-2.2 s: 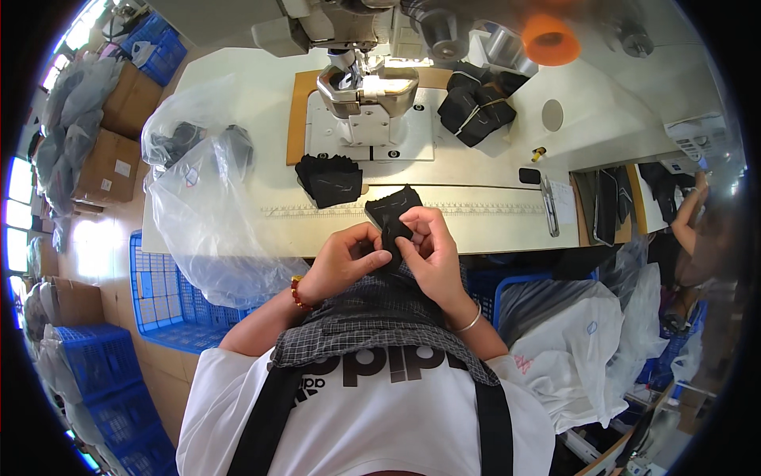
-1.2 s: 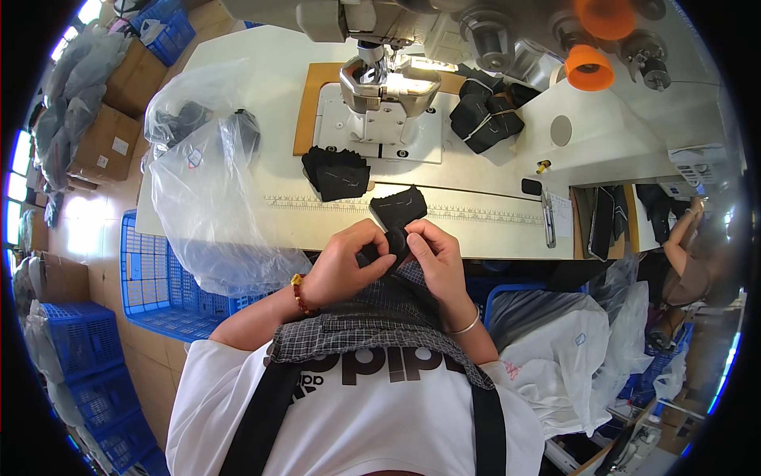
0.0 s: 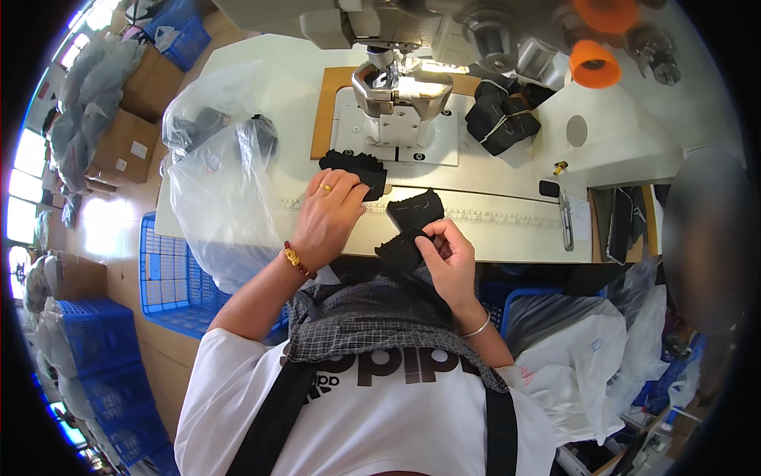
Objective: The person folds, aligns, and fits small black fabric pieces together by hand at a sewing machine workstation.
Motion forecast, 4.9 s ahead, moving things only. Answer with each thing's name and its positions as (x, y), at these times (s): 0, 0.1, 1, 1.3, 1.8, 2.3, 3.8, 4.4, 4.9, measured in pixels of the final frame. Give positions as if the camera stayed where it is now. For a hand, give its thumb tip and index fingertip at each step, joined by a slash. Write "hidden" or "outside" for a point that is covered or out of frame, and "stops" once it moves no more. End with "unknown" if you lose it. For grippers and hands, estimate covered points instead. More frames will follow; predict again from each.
small bunch of black fabric pieces: (401, 251) (400, 251) (395, 247) (400, 245) (398, 239) (377, 231) hidden hidden hidden
left hand: (362, 205)/(365, 190) (360, 204)/(365, 188) (347, 189)/(348, 186) (380, 235)/(382, 232) (392, 249)/(398, 230) (349, 224)/(363, 217) (412, 220)/(410, 196) (417, 228)/(416, 203) (403, 227)/(418, 198)
right hand: (415, 238)/(422, 237) (415, 238)/(421, 237) (408, 239)/(414, 234) (408, 231)/(410, 219) (409, 236)/(417, 221) (386, 239)/(386, 228) (429, 215)/(444, 195) (433, 223)/(444, 187) (428, 233)/(434, 205)

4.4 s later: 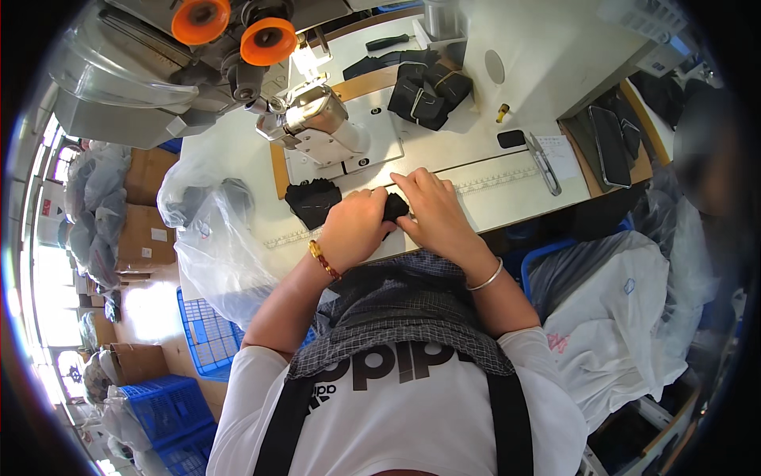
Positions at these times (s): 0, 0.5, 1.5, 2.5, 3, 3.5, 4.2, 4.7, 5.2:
stack of black fabric pieces: (394, 208) (386, 219) (379, 223) (367, 235) stops
left hand: (390, 228)/(381, 205) (374, 232)/(374, 201) (384, 238)/(378, 188) (384, 254)/(388, 218) (384, 253)/(392, 220) (384, 252)/(393, 222) (384, 252)/(390, 233) stops
right hand: (401, 218)/(397, 181) (399, 229)/(392, 202) (384, 230)/(393, 217) (382, 240)/(379, 232) (384, 231)/(384, 222) (382, 229)/(382, 220) (383, 236)/(383, 228) stops

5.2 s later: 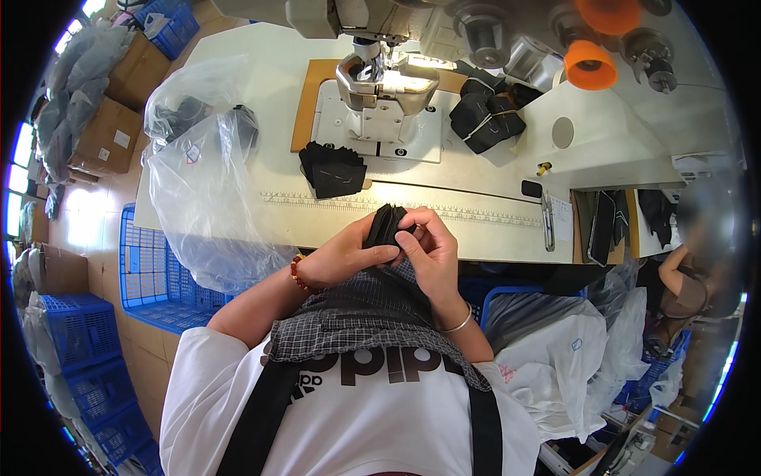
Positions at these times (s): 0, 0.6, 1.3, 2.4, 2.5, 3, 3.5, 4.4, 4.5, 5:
stack of black fabric pieces: (388, 225) (389, 227) (391, 228) (389, 231) (389, 231) (389, 230) (389, 231) (390, 238) (392, 238) (392, 245)

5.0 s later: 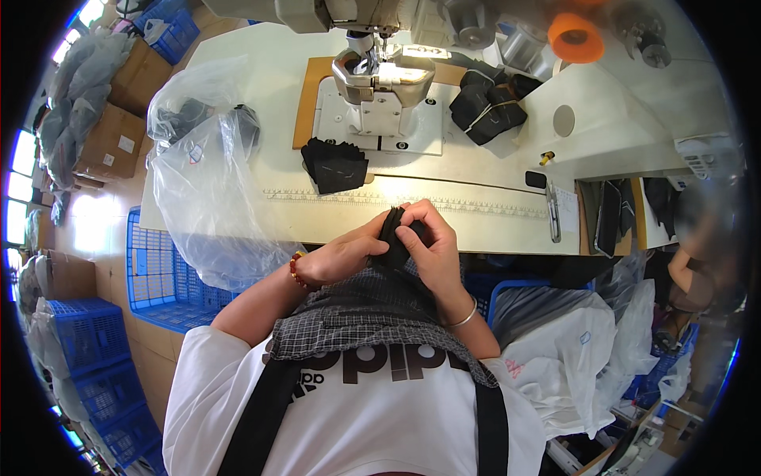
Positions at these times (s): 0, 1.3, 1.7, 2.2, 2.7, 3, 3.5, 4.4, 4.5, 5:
left hand: (381, 245)/(408, 214) (393, 250)/(401, 201) (395, 244)/(402, 199) (394, 242)/(403, 206) (393, 245)/(407, 216) (394, 246)/(406, 214) (392, 246)/(407, 213) (395, 249)/(405, 213) (396, 248)/(406, 214) (396, 246)/(406, 203)

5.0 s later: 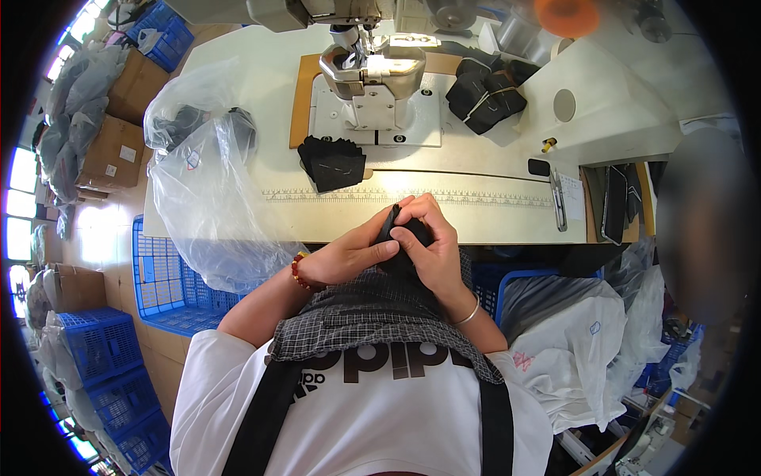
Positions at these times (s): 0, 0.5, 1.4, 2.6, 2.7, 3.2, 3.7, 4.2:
stack of black fabric pieces: (405, 232) (406, 232) (426, 201) (413, 208) (410, 205) (395, 219) (379, 213) (379, 214)
left hand: (397, 242)/(406, 197) (399, 247)/(407, 203) (404, 216)/(428, 164) (392, 215)/(429, 176) (391, 214)/(423, 177) (374, 224)/(407, 182) (358, 228)/(376, 179) (372, 234)/(376, 175)
right hand: (391, 232)/(400, 221) (391, 233)/(401, 224) (409, 220)/(428, 172) (418, 221)/(417, 198) (415, 219)/(413, 200) (399, 226)/(396, 211) (382, 222)/(395, 207) (375, 217)/(386, 203)

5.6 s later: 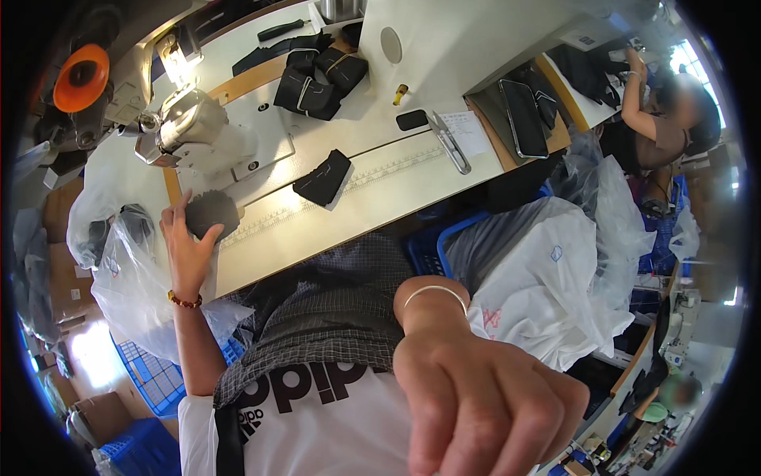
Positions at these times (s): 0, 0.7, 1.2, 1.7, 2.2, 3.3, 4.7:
left hand: (215, 230)/(189, 191) (216, 227)/(192, 191) (213, 238)/(203, 209) (207, 245)/(197, 222) (210, 243)/(197, 227) (217, 244)/(202, 236) (224, 246)/(217, 241)
right hand: (532, 464)/(522, 462) outside/(510, 460) (224, 236)/(219, 215) (227, 237)/(223, 225) (228, 238)/(225, 229) (238, 230)/(235, 220) (248, 213)/(243, 201)

